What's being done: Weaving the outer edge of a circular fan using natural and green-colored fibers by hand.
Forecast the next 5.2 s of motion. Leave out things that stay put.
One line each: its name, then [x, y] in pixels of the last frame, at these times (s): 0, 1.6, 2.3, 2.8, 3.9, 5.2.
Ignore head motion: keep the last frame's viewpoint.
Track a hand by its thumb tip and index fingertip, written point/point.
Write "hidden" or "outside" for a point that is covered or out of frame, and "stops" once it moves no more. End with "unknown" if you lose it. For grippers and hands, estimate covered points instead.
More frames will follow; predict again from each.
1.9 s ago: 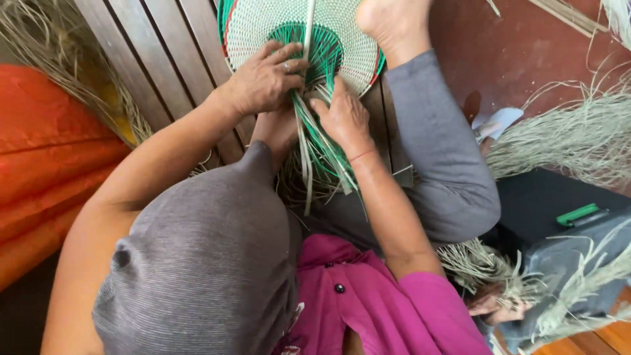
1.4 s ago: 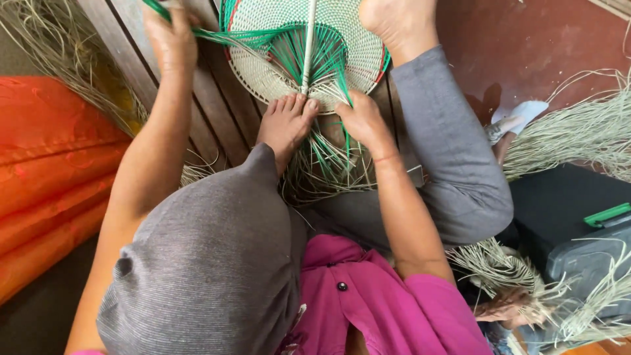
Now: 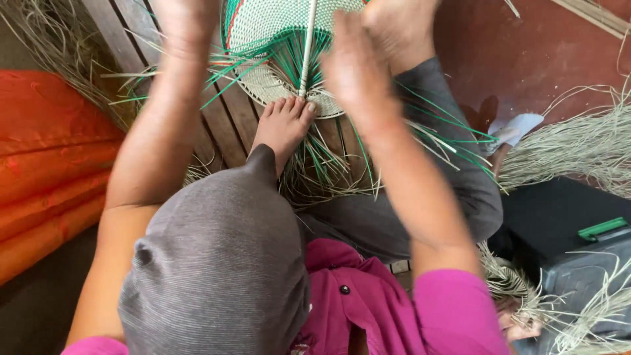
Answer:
round woven fan with loose green and natural fibers: [306, 47] hidden [300, 55] [303, 54] [309, 64] [303, 55]
right hand: [330, 54]/[345, 28] [383, 182]/[390, 159] [299, 75]/[290, 72] [290, 63]/[286, 70] [334, 192]/[332, 201] [325, 87]/[326, 90]

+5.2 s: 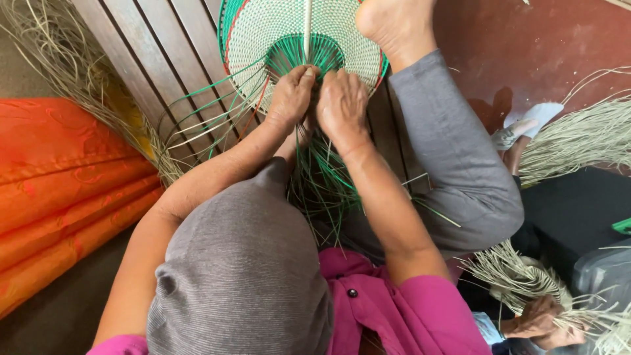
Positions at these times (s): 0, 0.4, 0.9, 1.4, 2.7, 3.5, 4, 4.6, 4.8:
left hand: [308, 71]/[317, 77] [317, 74]/[324, 87] [315, 76]/[321, 88] [316, 78]/[322, 89] [307, 97]/[310, 113] [278, 131]/[278, 144] [214, 168]/[200, 169] [256, 57]/[244, 78] [273, 86]/[252, 87]
right hand: [328, 84]/[329, 87] [293, 189]/[290, 182] [333, 69]/[342, 75] [331, 86]/[336, 92] [293, 73]/[291, 77] [304, 84]/[321, 95] [298, 91]/[294, 98] stops

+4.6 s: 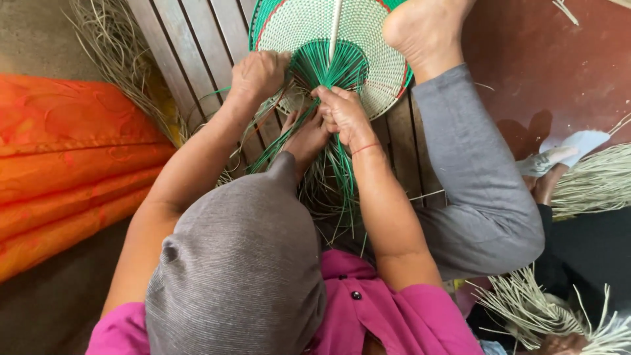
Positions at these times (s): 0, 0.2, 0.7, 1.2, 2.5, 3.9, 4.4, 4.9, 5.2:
left hand: [284, 53]/[271, 72] [298, 82]/[278, 81] [284, 79]/[272, 78] [320, 125]/[314, 130] [301, 104]/[288, 111] [279, 86]/[275, 78] [162, 72]/[150, 75] [311, 98]/[291, 98] [292, 112]/[285, 109]
right hand: [320, 88]/[315, 93] [321, 87]/[317, 93] [322, 88]/[316, 95] [319, 83]/[322, 88] [321, 88]/[321, 101] [322, 90]/[315, 103] [322, 92]/[320, 104] stops

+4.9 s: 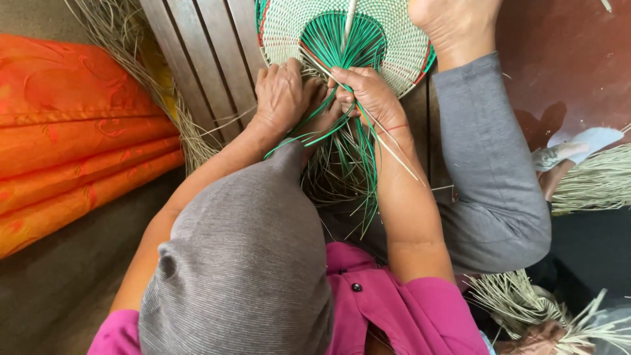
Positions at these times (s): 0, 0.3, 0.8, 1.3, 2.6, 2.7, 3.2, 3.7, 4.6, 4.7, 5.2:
left hand: [316, 79]/[295, 78] [295, 94]/[288, 90] [296, 116]/[295, 99] [248, 129]/[256, 122] [290, 85]/[281, 75] [304, 90]/[287, 77] [293, 70]/[294, 68] [297, 61]/[298, 68] [319, 85]/[317, 83] [314, 82]/[314, 81] [293, 82]/[297, 71]
right hand: [336, 69]/[332, 86] [335, 71]/[332, 87] [335, 71]/[332, 88] [331, 70]/[330, 86] [331, 72]/[329, 85] [330, 72]/[329, 86] [329, 72]/[325, 82] [324, 76]/[323, 88] [328, 75]/[341, 88] [330, 73]/[337, 85] [333, 74]/[334, 85]

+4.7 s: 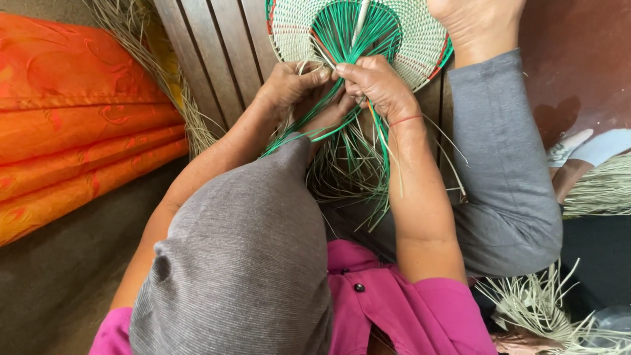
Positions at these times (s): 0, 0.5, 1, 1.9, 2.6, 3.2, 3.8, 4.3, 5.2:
round woven fan with loose green and natural fibers: [356, 28] [353, 29] [352, 24] [352, 28] [356, 24] [357, 24] [363, 20] [359, 18] [359, 15]
left hand: [324, 76]/[324, 75] [302, 75]/[307, 64] [307, 78]/[312, 76] [217, 130]/[189, 97] [313, 74]/[303, 81] [302, 85]/[296, 84] [350, 82]/[338, 68] [349, 71]/[349, 69] [346, 55]/[339, 71]
right hand: [342, 67]/[348, 80] [345, 69]/[345, 80] [342, 65]/[342, 77] [343, 71]/[344, 84] [344, 66]/[342, 82] [341, 62]/[350, 79] [342, 55]/[355, 69] [352, 65]/[358, 52] [367, 128]/[360, 129]

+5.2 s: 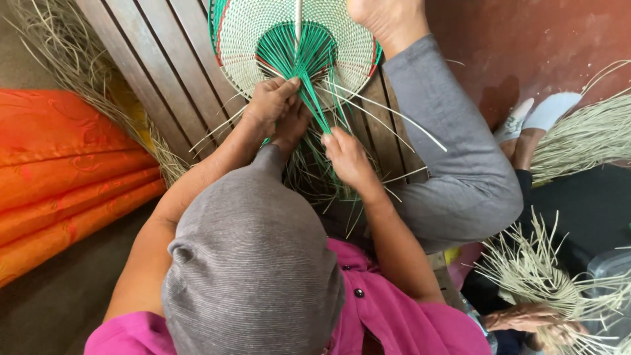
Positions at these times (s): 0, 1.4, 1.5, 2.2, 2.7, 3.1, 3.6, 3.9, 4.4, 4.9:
left hand: [294, 80]/[291, 94] [298, 89]/[298, 98] [298, 89]/[297, 99] [298, 83]/[296, 95] [293, 72]/[305, 88] [290, 70]/[303, 86] [293, 72]/[303, 92] [298, 77]/[304, 91] [297, 91]/[303, 96] [296, 89]/[294, 106]
right hand: [328, 138]/[323, 141] [309, 91]/[310, 96] [308, 91]/[307, 91] [263, 105]/[280, 116] [324, 69]/[345, 76] [340, 70]/[342, 68] [323, 81]/[332, 90] [268, 135]/[275, 136] [337, 79]/[347, 93] [345, 137]/[350, 144]

